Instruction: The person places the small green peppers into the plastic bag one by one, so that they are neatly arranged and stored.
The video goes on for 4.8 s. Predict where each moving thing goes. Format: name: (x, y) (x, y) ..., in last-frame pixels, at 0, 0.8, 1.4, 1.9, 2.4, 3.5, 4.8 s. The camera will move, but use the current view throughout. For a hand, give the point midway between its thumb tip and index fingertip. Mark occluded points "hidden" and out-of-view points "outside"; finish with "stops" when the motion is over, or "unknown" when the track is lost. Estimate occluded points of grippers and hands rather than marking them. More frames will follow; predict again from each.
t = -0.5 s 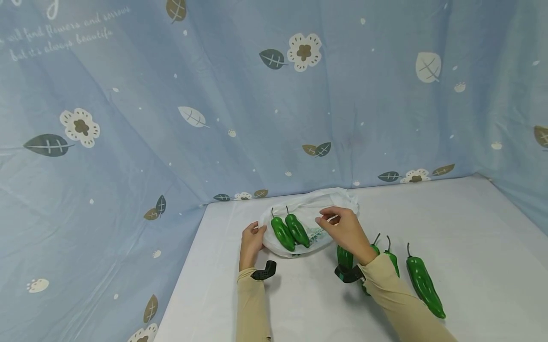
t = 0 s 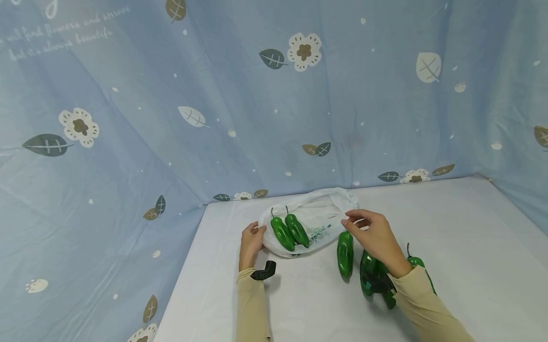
green pepper: (420, 270) (420, 270) (420, 270) (420, 270) (420, 270) (424, 287) (422, 288)
right hand: (344, 220) (385, 228) (411, 237) (426, 249) (429, 259) (421, 272) (419, 275)

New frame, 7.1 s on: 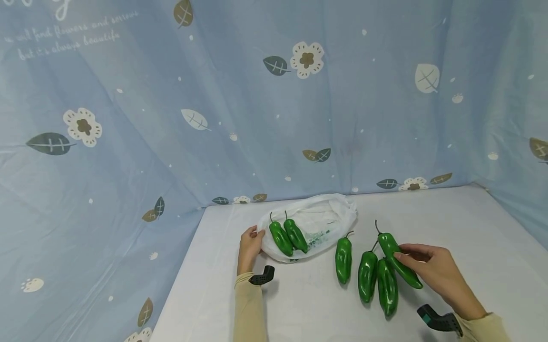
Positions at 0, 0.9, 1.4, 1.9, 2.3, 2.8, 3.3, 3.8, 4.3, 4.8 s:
green pepper: (398, 259) (376, 241) (362, 232) (347, 226) (340, 225) (333, 224) (327, 222) (323, 222) (317, 222) (313, 224)
right hand: (398, 252) (375, 235) (361, 227) (346, 221) (339, 220) (333, 220) (328, 219) (323, 219) (317, 219) (313, 222)

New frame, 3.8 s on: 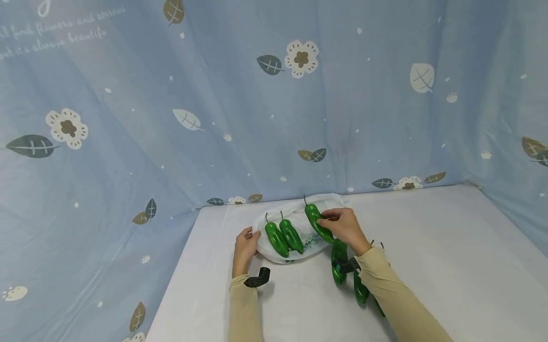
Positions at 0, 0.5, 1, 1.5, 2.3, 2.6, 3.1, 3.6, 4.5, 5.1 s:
green pepper: (319, 223) (313, 223) (309, 225) (305, 229) (303, 232) stops
right hand: (319, 220) (313, 220) (309, 223) (305, 225) (303, 230) (301, 231) (300, 233) (303, 229) (331, 223) (365, 229)

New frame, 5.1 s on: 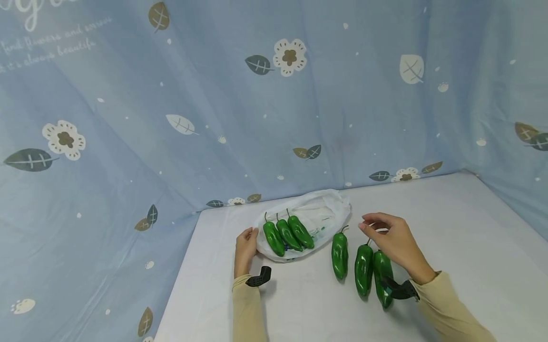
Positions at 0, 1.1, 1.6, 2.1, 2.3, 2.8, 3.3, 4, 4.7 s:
green pepper: (383, 279) (383, 279) (383, 279) (381, 278) (381, 279) (379, 279) (380, 279) (385, 271) (383, 258)
right hand: (361, 223) (386, 246) (387, 256) (386, 266) (386, 268) (384, 268) (385, 267) (391, 260) (390, 251)

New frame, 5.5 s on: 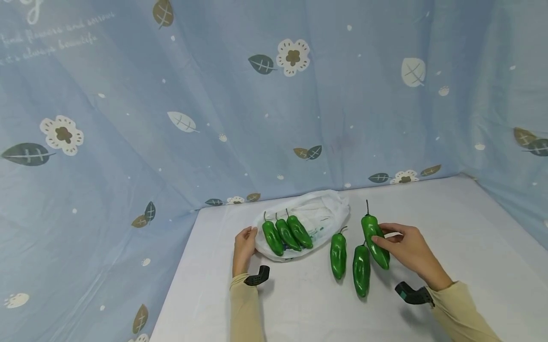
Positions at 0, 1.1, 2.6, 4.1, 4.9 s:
green pepper: (375, 241) (359, 225) (335, 217) (319, 218) (314, 220)
right hand: (376, 235) (360, 220) (336, 212) (319, 213) (313, 217)

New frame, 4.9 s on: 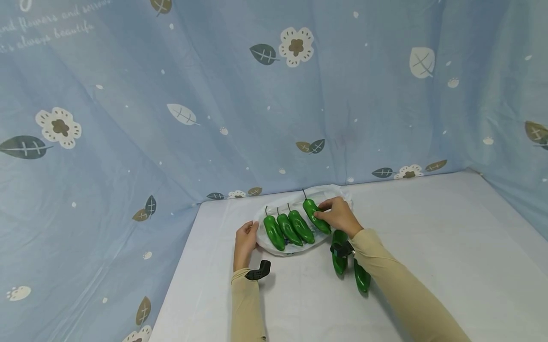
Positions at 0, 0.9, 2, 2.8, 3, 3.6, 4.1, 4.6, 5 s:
right hand: (316, 212) (313, 215) (312, 217) (314, 213) (315, 210) (328, 206) (344, 207) (362, 215) (369, 226)

